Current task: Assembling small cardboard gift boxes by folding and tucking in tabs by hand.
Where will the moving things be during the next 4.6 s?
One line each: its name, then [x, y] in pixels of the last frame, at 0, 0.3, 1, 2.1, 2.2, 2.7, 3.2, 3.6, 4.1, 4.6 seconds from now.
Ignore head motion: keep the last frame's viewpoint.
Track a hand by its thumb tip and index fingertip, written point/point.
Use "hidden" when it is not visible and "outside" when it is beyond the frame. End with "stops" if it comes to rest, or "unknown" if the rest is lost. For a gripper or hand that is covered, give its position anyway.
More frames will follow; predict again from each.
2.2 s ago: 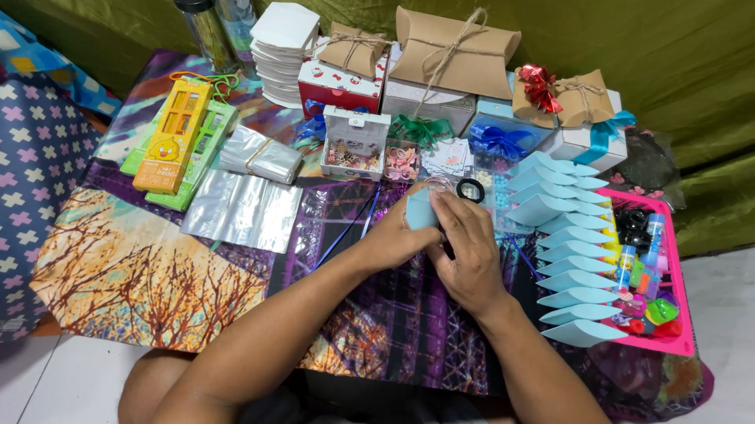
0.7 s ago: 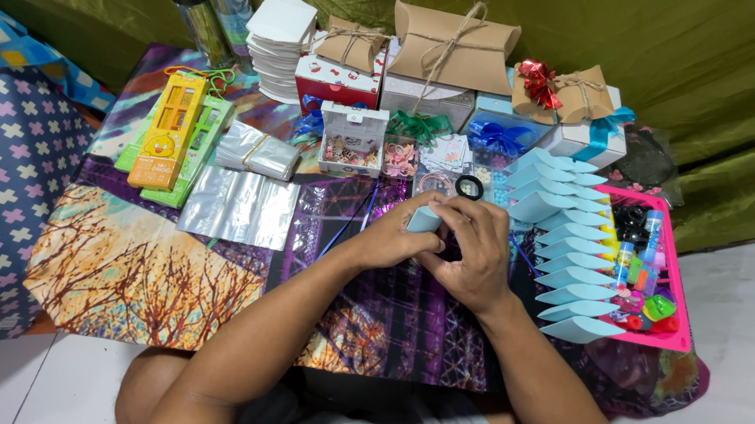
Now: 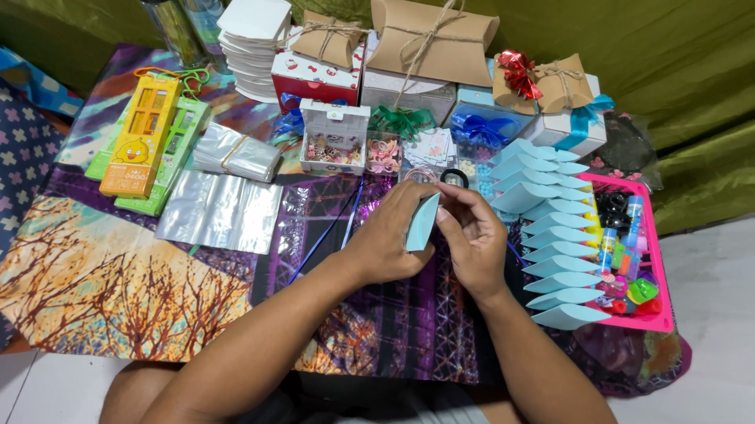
light blue pillow box: [421, 223] [422, 223] [424, 230] [408, 205] [411, 203] [405, 175] [512, 209] [523, 212] [524, 224] [524, 224]
left hand: [426, 242]/[444, 194] [424, 239]/[445, 194] [423, 243]/[442, 197] [421, 214]/[437, 184] [423, 212]/[440, 181] [411, 181]/[397, 152] [498, 222]/[506, 194] [503, 218]/[511, 192] [498, 216]/[508, 192] [492, 214]/[506, 183]
right hand: [439, 210]/[441, 184] [436, 210]/[438, 183] [442, 202]/[440, 191] [431, 210]/[433, 183] [421, 218]/[425, 190] [404, 219]/[406, 211] [409, 224]/[415, 225] [414, 215]/[419, 217] [439, 235]/[441, 235] [413, 223]/[417, 224]

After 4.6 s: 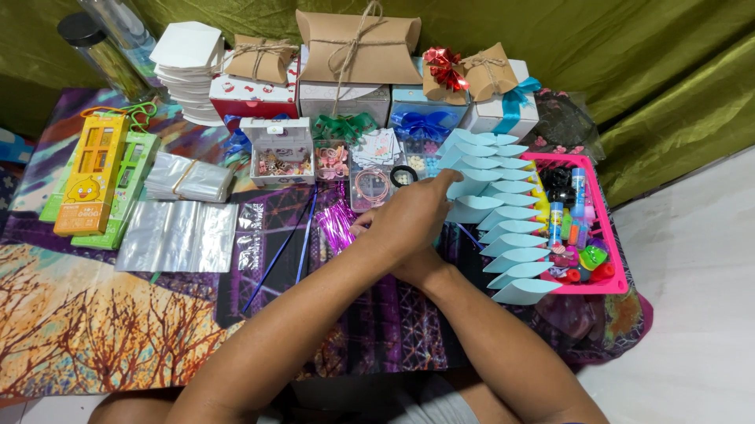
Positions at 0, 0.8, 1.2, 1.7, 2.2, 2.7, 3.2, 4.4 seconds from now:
white pillow box: [186, 44] [186, 44] [186, 44] [193, 44] [349, 186] [373, 204] [401, 199] [394, 194]
left hand: [443, 206]/[452, 175] [144, 129]/[145, 117] [177, 89]/[156, 82] [220, 54]/[155, 35] [348, 158]/[336, 182] [363, 180]/[355, 206] [386, 199]/[377, 204] [341, 194]/[358, 177]
right hand: [369, 224]/[375, 224] [352, 233]/[353, 234] [352, 236]/[356, 237] [354, 235]/[358, 235] [365, 219]/[362, 227] [379, 213]/[381, 219] [400, 200]/[406, 206] [426, 187]/[407, 203]

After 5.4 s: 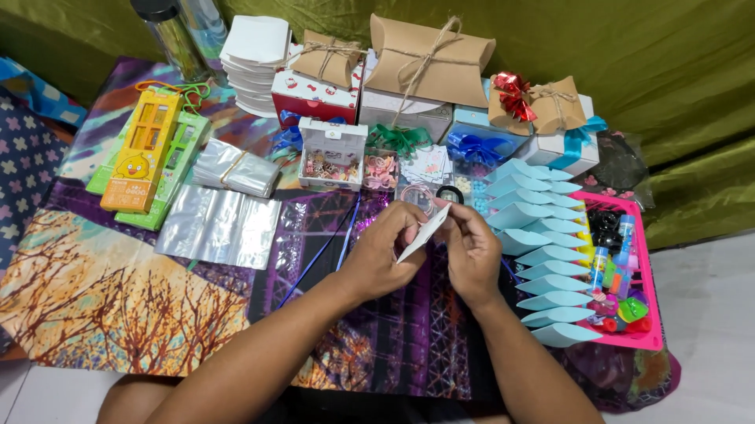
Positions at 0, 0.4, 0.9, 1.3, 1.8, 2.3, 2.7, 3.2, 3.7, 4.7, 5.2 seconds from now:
white pillow box: [425, 232] [430, 239] [424, 244] [412, 229] [408, 228] [408, 233] [414, 241] [413, 240] [423, 255] [411, 239] [413, 240]
left hand: [422, 244]/[410, 244] [435, 267]/[421, 227] [439, 279]/[428, 217] [434, 256]/[413, 220] [438, 254]/[422, 199] [437, 260]/[432, 199] [441, 265]/[435, 213] [440, 271]/[432, 213] [438, 268]/[445, 224] [424, 250]/[431, 207] [421, 254]/[432, 210]
right hand: [446, 217]/[438, 200] [411, 268]/[434, 201] [405, 274]/[421, 207] [408, 256]/[449, 206] [412, 253]/[433, 216] [413, 258]/[419, 227] [407, 264]/[425, 223] [407, 266]/[423, 255] [443, 231]/[439, 230] [424, 246]/[424, 216] [424, 236]/[425, 215]

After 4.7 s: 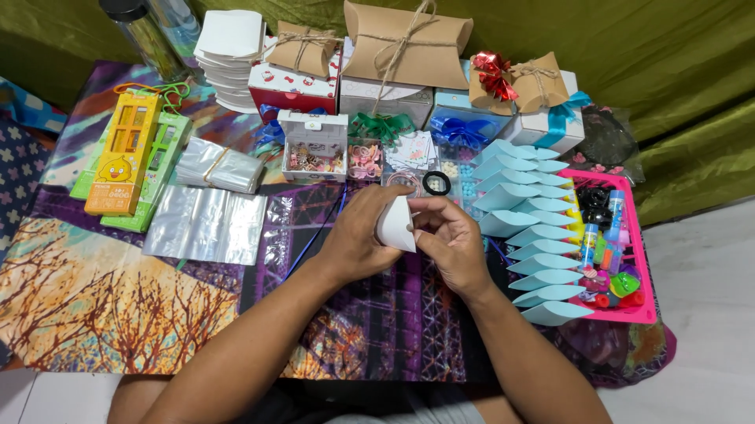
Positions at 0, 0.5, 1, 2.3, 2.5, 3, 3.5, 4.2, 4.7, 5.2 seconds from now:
white pillow box: [396, 224] [399, 225] [409, 234] [403, 228] [395, 222] [399, 231] [399, 234] [406, 243] [393, 226] [402, 241]
left hand: [410, 234]/[414, 190] [408, 239]/[415, 193] [419, 246]/[425, 199] [425, 265]/[428, 221] [414, 239]/[403, 204] [414, 236]/[417, 202] [399, 239]/[409, 196] [406, 244]/[423, 201] [403, 235]/[410, 184] [406, 242]/[425, 200]
right hand: [411, 231]/[409, 201] [410, 221]/[411, 200] [446, 205]/[432, 207] [431, 212]/[427, 200] [426, 208]/[419, 209] [413, 219]/[414, 220] [405, 220]/[411, 218] [418, 213]/[418, 223] [399, 246]/[397, 205] [411, 216]/[412, 218]

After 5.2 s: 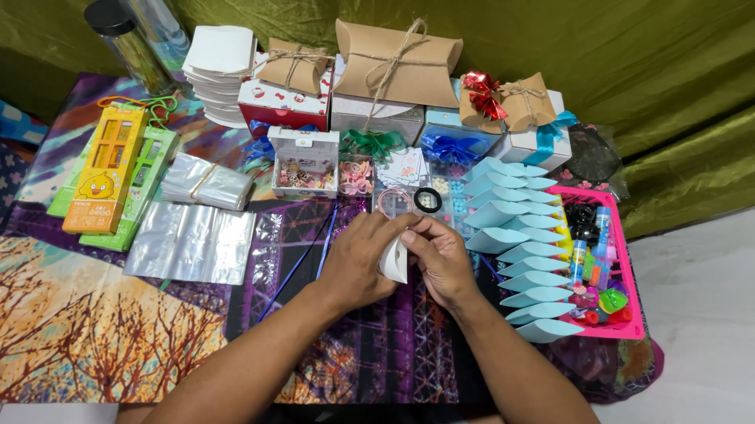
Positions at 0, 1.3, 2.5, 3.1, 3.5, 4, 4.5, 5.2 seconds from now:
white pillow box: [394, 259] [394, 243] [399, 235] [403, 231] [402, 233] [443, 219] [431, 220] [412, 225]
left hand: [398, 260]/[418, 218] [397, 259]/[408, 209] [405, 252]/[404, 209] [342, 180]/[320, 184] [332, 183]/[324, 186] [328, 182]/[324, 180] [326, 187]/[329, 179] [327, 173]/[328, 168]
right hand: [404, 233]/[404, 235] [378, 260]/[390, 229] [381, 263]/[407, 209] [377, 260]/[415, 201] [376, 262]/[413, 202] [402, 244]/[457, 190] [397, 244]/[446, 194] [387, 251]/[429, 197]

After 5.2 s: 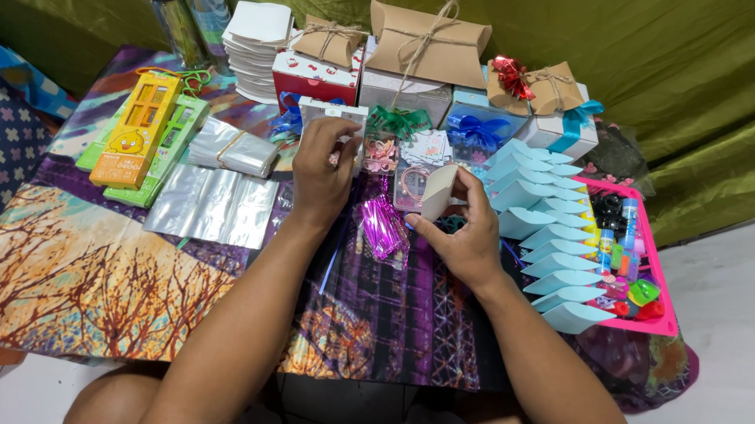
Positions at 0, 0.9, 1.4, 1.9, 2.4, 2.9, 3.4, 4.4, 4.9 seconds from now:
white pillow box: [438, 192] [440, 189] [434, 190] [426, 197] [388, 173] [377, 176] [396, 188] [387, 182] [386, 182]
black hair tie: [449, 179] [449, 179] [449, 179] [449, 179] [449, 179] [449, 179] [448, 180] [433, 249] [433, 249]
left hand: [355, 135]/[358, 127] [333, 163]/[330, 158] [391, 167]/[387, 148] [431, 191]/[422, 154] [425, 188]/[405, 145] [404, 176]/[383, 136] [410, 201]/[402, 154] [393, 197]/[387, 146] [402, 195]/[387, 148]
right hand: [410, 218]/[456, 165] [415, 216]/[461, 162] [408, 215]/[455, 160] [403, 225]/[440, 164] [434, 200]/[445, 164] [437, 203]/[440, 168] [444, 194]/[444, 173] [439, 201]/[433, 212] [438, 243]/[435, 234]

